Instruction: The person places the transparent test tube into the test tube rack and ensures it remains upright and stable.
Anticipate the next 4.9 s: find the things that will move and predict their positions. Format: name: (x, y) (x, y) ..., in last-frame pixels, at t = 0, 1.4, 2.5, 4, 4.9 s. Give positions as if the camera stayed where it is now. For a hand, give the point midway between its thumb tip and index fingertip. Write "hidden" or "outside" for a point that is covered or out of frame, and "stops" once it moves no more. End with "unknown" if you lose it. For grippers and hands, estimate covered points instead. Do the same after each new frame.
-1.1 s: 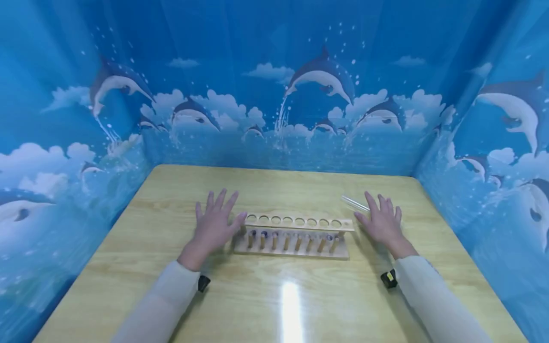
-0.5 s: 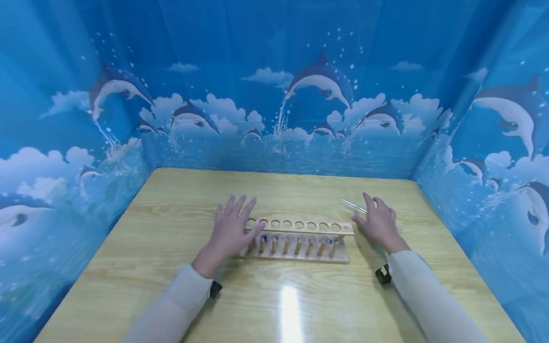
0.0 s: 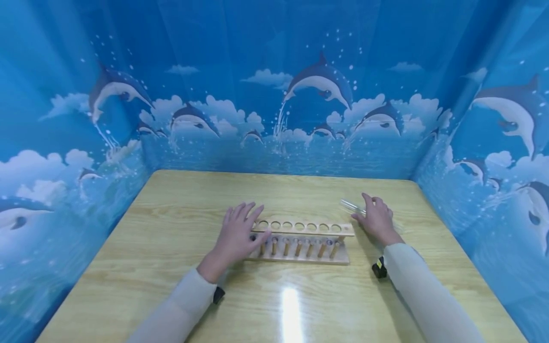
transparent test tube: (365, 212) (366, 212) (366, 212) (354, 193) (357, 186)
right hand: (358, 203) (360, 208) (360, 210) (351, 192) (352, 184)

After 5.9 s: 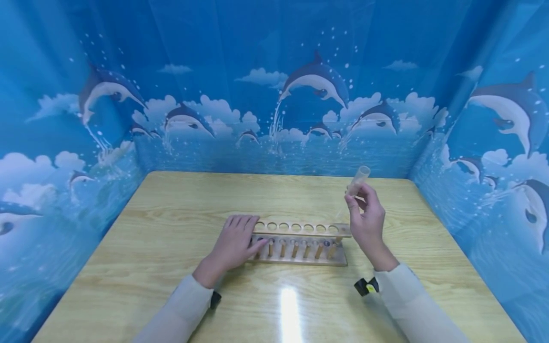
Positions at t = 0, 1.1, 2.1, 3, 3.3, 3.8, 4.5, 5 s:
transparent test tube: (353, 190) (352, 196) (345, 201) (342, 203) (341, 203) (341, 206) (338, 211) (337, 213)
right hand: (349, 190) (348, 195) (341, 200) (340, 203) (339, 203) (339, 205) (336, 209) (335, 212)

